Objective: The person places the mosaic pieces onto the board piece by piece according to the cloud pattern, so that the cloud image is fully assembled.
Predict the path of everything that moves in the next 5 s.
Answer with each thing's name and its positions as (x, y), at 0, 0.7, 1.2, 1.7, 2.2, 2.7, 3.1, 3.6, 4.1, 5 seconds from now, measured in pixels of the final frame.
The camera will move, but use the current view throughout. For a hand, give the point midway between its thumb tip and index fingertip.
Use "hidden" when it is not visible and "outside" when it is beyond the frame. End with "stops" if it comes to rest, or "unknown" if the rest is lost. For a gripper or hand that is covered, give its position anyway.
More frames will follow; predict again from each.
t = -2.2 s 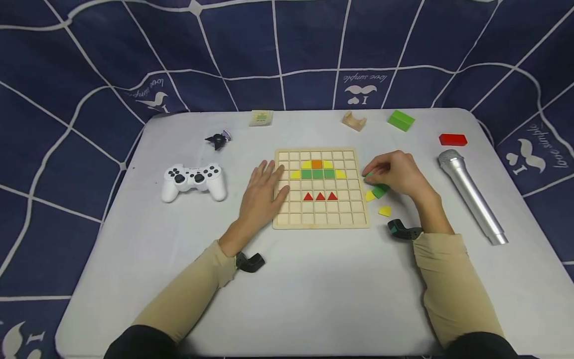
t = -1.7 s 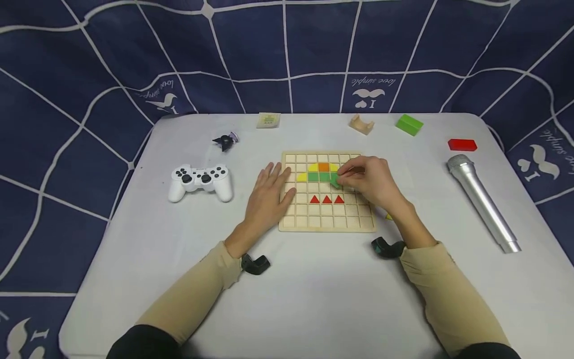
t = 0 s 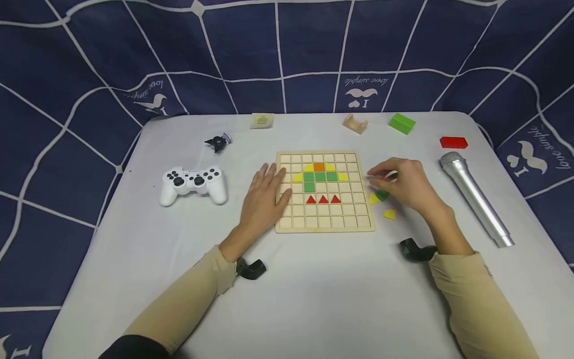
green square tile: (389, 187) (391, 187) (353, 176) (320, 184) stops
green square tile: (381, 194) (381, 194) (381, 194) hidden hidden hidden hidden (381, 197) (373, 183) (333, 186)
right hand: (369, 180) (392, 189) (353, 177) (317, 186) (318, 190) (334, 194) (367, 191) (381, 198) (373, 186) (332, 188)

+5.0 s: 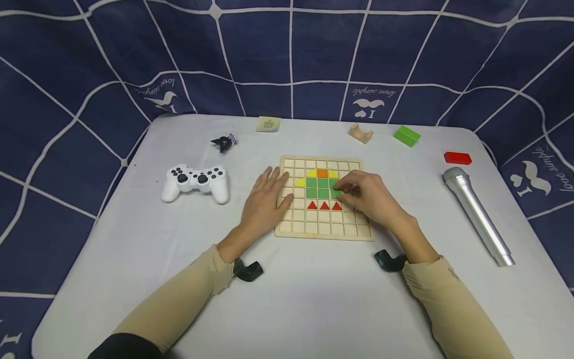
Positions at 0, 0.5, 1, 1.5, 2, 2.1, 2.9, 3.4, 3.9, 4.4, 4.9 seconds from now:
yellow quarter-circle tile: hidden hidden hidden (374, 208) (374, 206) (370, 203) (296, 189) (299, 192) stops
right hand: (335, 194) (334, 197) (358, 201) (373, 211) (371, 209) (367, 205) (292, 186) (291, 187) (297, 184) (323, 174) (344, 178)

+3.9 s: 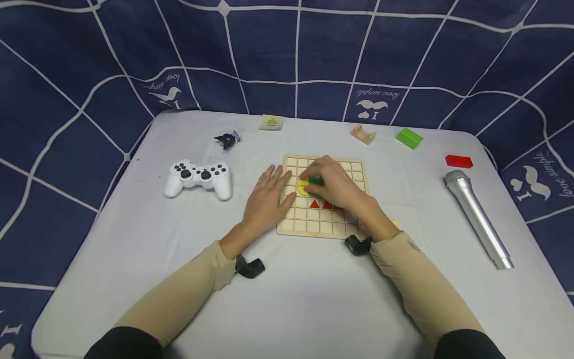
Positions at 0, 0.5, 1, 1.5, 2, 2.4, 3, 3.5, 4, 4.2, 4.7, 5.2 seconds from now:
yellow quarter-circle tile: (396, 223) (396, 223) (396, 223) (393, 225) (394, 223) (383, 212) (367, 196) (350, 193) (349, 192) (349, 193) hidden hidden
right hand: (300, 183) (326, 174) (347, 178) (387, 215) (389, 228) (389, 221) (365, 191) (351, 192) (349, 188) (347, 187) (338, 183) unknown

